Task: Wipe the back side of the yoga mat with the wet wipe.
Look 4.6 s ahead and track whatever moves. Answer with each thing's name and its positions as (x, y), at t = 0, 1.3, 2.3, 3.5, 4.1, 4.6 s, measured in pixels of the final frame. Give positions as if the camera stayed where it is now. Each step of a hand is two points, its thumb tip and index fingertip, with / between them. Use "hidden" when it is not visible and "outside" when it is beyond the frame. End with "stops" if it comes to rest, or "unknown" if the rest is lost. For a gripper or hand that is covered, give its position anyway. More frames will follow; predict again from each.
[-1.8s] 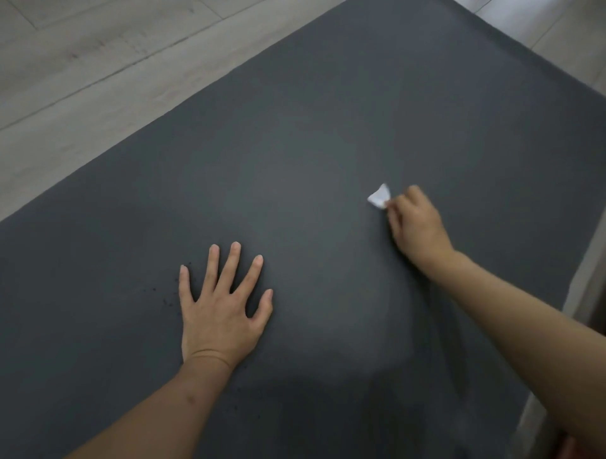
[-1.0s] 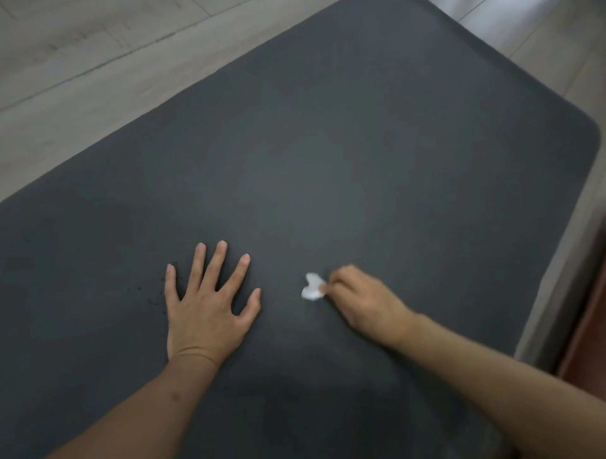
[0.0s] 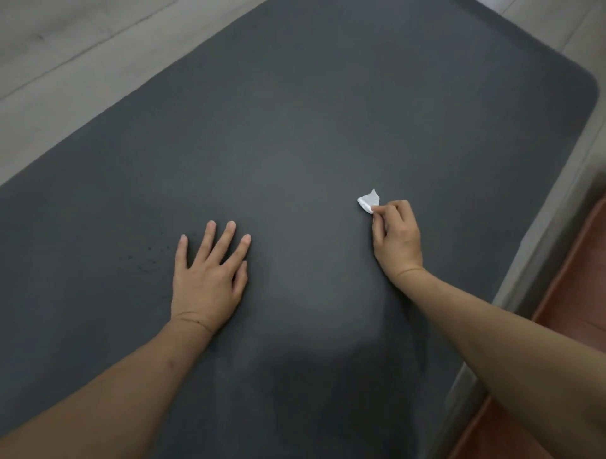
white wet wipe: (369, 202) (387, 193) (397, 195) (397, 235) (363, 328) (363, 362)
left hand: (241, 263)/(244, 237) (291, 286)/(286, 251) (293, 285)/(286, 251) (305, 291)/(296, 254) (306, 292)/(303, 258) (315, 308)/(311, 271)
right hand: (380, 214)/(377, 212) (401, 204)/(397, 208) (410, 206)/(404, 205) (410, 244)/(402, 243) (376, 331)/(371, 331) (377, 366)/(371, 365)

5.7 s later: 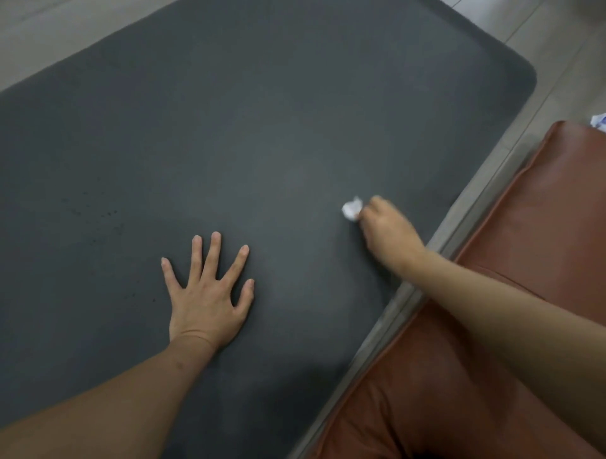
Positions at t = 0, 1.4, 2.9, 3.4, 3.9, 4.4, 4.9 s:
white wet wipe: (353, 210) (380, 203) (391, 240) (341, 244) (247, 227) (106, 126) (25, 79)
left hand: (246, 280)/(239, 247) (254, 288)/(251, 254) (260, 291)/(251, 254) (245, 279)/(236, 243) (177, 253)/(174, 222) outside outside
right hand: (364, 219)/(364, 219) (392, 214)/(390, 212) (406, 261)/(400, 248) (353, 267)/(347, 261) (268, 242)/(258, 238) (133, 141)/(124, 139) (39, 95)/(38, 100)

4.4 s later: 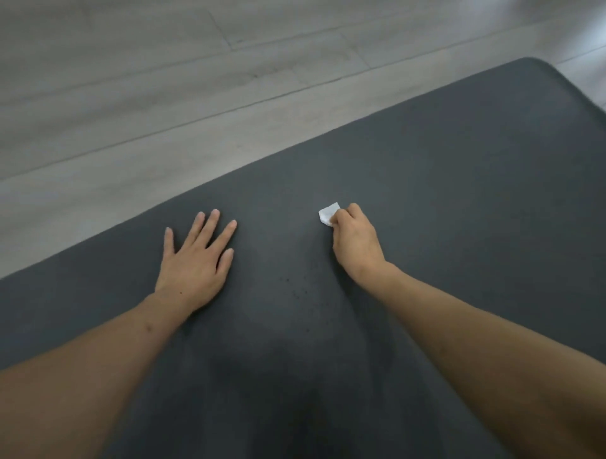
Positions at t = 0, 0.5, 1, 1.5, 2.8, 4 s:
white wet wipe: (329, 214) (279, 159) (272, 153) (251, 160) (204, 183) (239, 191)
left hand: (229, 248)/(231, 218) (181, 236)/(180, 206) (175, 229)/(177, 199) (171, 227)/(173, 196) stops
right hand: (348, 233)/(340, 229) (285, 175)/(280, 177) (273, 165)/(272, 167) (256, 171)/(254, 170) (216, 193)/(214, 188) (246, 202)/(243, 201)

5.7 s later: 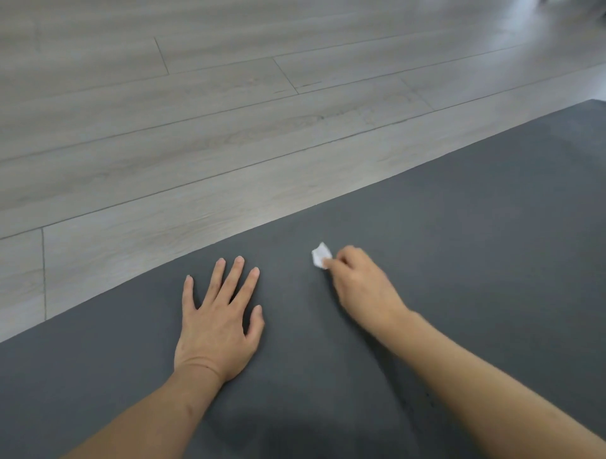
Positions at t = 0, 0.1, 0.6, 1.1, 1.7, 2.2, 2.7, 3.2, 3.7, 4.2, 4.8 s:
white wet wipe: (322, 256) (384, 222) (398, 235) (276, 227) (259, 257) (321, 248) (370, 243) (406, 253) (410, 264) (372, 293) (285, 361)
left hand: (255, 306)/(251, 270) (255, 306)/(251, 270) (243, 302)/(235, 265) (239, 299)/(227, 266) (241, 298)/(228, 264) (242, 300)/(237, 268) (242, 299)/(238, 267) (252, 299)/(239, 264) (253, 300)/(237, 268) (264, 313)/(264, 277) (271, 322)/(275, 287)
right hand: (341, 263)/(335, 259) (388, 235)/(380, 228) (394, 250)/(398, 257) (282, 244)/(284, 247) (277, 267)/(270, 262) (330, 258)/(336, 261) (374, 254)/(387, 263) (416, 266)/(415, 270) (413, 277)/(409, 282) (378, 309)/(368, 310) (300, 383)/(293, 369)

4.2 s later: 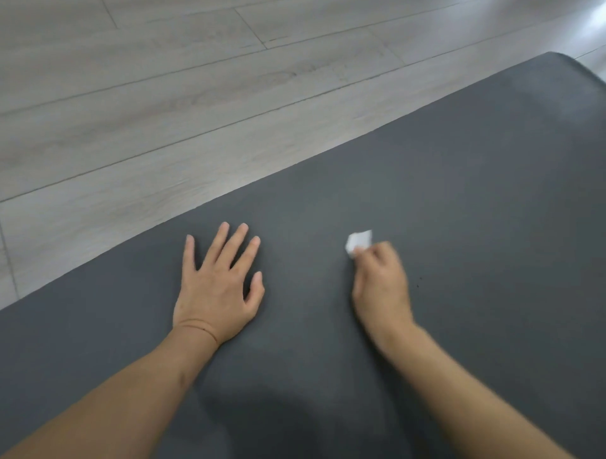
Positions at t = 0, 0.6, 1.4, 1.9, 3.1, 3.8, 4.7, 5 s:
white wet wipe: (359, 242) (282, 313) (375, 270) (375, 269) (312, 349) (444, 241) (435, 252) (337, 373)
left hand: (255, 272)/(251, 239) (263, 280)/(263, 247) (260, 274)/(257, 253) (265, 330)/(262, 288) (272, 337)/(272, 295) (282, 341)/(279, 300) stops
right hand: (366, 256)/(356, 258) (298, 331)/(290, 319) (384, 285)/(381, 276) (382, 285)/(377, 279) (327, 367)/(318, 352) (457, 257)/(451, 259) (450, 260)/(446, 265) (355, 387)/(343, 374)

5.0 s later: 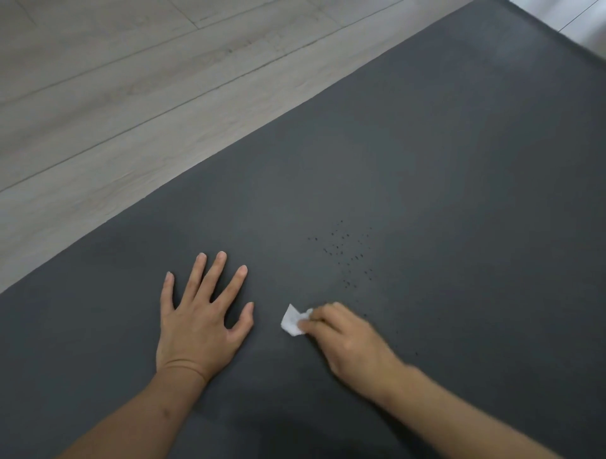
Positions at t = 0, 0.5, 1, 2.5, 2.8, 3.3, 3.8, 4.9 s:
white wet wipe: (294, 321) (295, 335) (325, 315) (356, 286) (349, 285) (371, 247) (400, 224) (420, 214)
left hand: (244, 304)/(238, 268) (245, 304)/(239, 267) (246, 303)/(239, 268) (286, 344)/(270, 307) stops
right hand: (312, 329)/(301, 321) (314, 346)/(303, 336) (350, 322)/(338, 313) (368, 299)/(371, 292) (364, 294)/(368, 295) (392, 253)/(396, 258) (407, 225)/(415, 233) (434, 224)/(434, 231)

